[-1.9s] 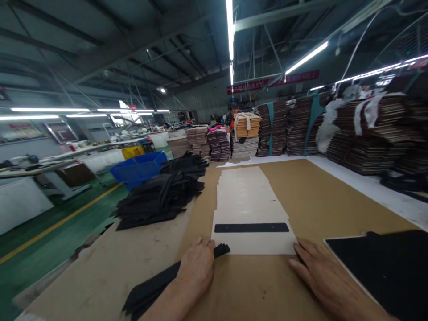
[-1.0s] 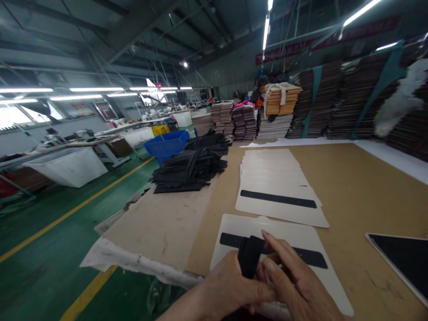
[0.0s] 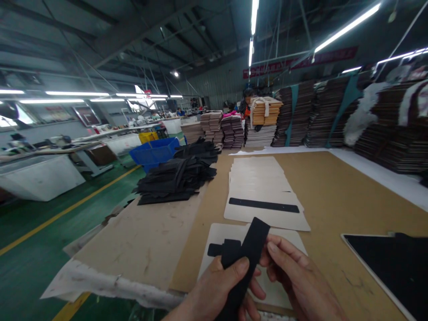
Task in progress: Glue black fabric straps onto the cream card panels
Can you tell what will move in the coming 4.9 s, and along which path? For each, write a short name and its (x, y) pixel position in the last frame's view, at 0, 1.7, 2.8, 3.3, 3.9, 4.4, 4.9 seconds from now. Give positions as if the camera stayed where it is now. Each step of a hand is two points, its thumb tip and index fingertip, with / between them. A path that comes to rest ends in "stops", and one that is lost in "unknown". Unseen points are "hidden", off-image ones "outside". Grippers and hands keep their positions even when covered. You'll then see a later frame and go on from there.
bunch of black fabric straps: (229, 263) (228, 259) (227, 255) (218, 271) (169, 279) (174, 265) (177, 266)
black fabric strap: (245, 263) (294, 250) (300, 295) (301, 277) (266, 243) (253, 232) (251, 232)
left hand: (249, 257)/(257, 271) (258, 265)/(260, 278) (261, 275)/(260, 273) (248, 274)/(248, 260) (206, 274)/(219, 261) (213, 258)/(219, 241) (211, 262)/(218, 246)
right hand: (268, 242)/(259, 245) (286, 216)/(285, 236) unknown

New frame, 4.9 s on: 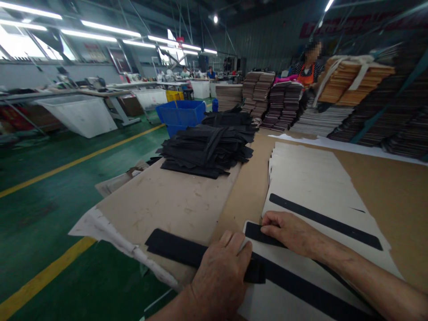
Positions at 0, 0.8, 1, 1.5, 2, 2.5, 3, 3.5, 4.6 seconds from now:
bunch of black fabric straps: (199, 256) (199, 256) (198, 255) (193, 250) (193, 245) (192, 242) (198, 244) (204, 238) hidden
black fabric strap: (308, 255) (305, 257) (304, 256) (303, 255) (288, 251) (287, 250) (285, 248) (286, 249) outside
left hand: (241, 268)/(251, 249) (244, 273)/(252, 249) (241, 271)/(252, 247) (230, 265)/(248, 245) (228, 264)/(243, 243) (222, 261)/(240, 243) (235, 256)/(254, 234) (237, 249)/(258, 233) unknown
right hand: (263, 230)/(266, 235) (265, 231)/(264, 235) (263, 231)/(263, 234) (368, 277)/(368, 281) (372, 280)/(375, 278) (373, 278)/(377, 278) (391, 300)/(352, 278) (366, 304)/(317, 252) outside/(314, 314)

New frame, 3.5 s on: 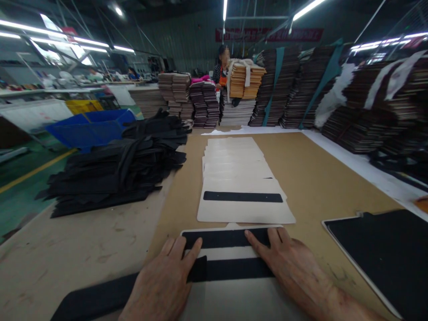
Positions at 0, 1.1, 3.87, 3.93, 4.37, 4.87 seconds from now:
bunch of black fabric straps: (124, 290) hidden (145, 262) (140, 272) (172, 291) outside
black fabric strap: (231, 238) (385, 234) stops
cream card panel: (244, 201) (244, 201) (245, 205) (245, 211) (249, 236) (261, 298)
right hand: (280, 254)/(247, 230) outside/(242, 293) (287, 236)/(281, 219) (289, 243)/(282, 226) unknown

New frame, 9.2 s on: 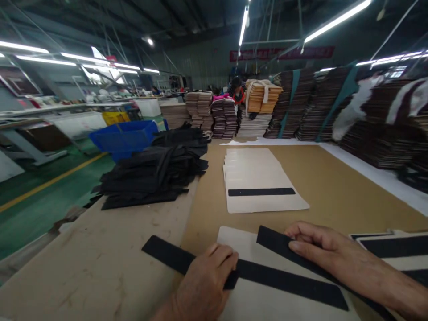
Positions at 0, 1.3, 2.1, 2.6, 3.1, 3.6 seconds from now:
bunch of black fabric straps: (184, 260) (179, 264) (180, 264) (179, 264) (174, 258) (179, 250)
black fabric strap: hidden (265, 249) (267, 250) (269, 250) (276, 249) (268, 247)
left hand: (224, 280)/(241, 258) (226, 276)/(227, 263) (225, 276)/(228, 260) (224, 276)/(228, 259) (217, 267)/(227, 255) (222, 259)/(228, 250)

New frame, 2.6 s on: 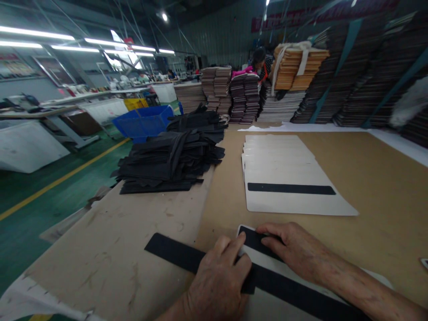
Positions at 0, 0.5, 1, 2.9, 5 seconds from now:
bunch of black fabric straps: (193, 259) (187, 254) (192, 249) (196, 246) hidden
black fabric strap: (300, 263) (310, 264) (297, 258) (297, 251) hidden
left hand: (241, 282)/(246, 263) (233, 270)/(246, 258) (240, 263)/(247, 253) (239, 263)/(246, 248) unknown
right hand: (263, 240)/(253, 243) (390, 306)/(363, 276) (388, 301)/(381, 290) (380, 278)/(392, 286) unknown

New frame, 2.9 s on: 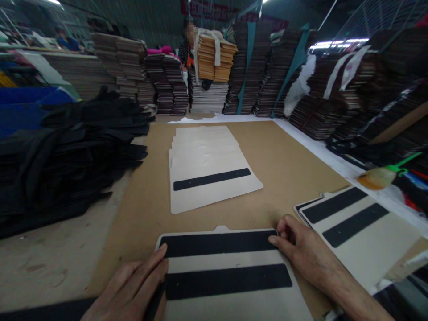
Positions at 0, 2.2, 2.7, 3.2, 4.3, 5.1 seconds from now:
bunch of black fabric straps: (70, 311) hidden hidden (92, 257) outside outside
cream card panel: (227, 285) outside (417, 252) hidden hidden hidden
cream card panel: (214, 183) (214, 183) (214, 183) (217, 184) outside outside
right hand: (274, 236)/(280, 238) outside/(400, 218) (398, 235)/(385, 232) (271, 207)/(262, 194) outside/(207, 310) outside

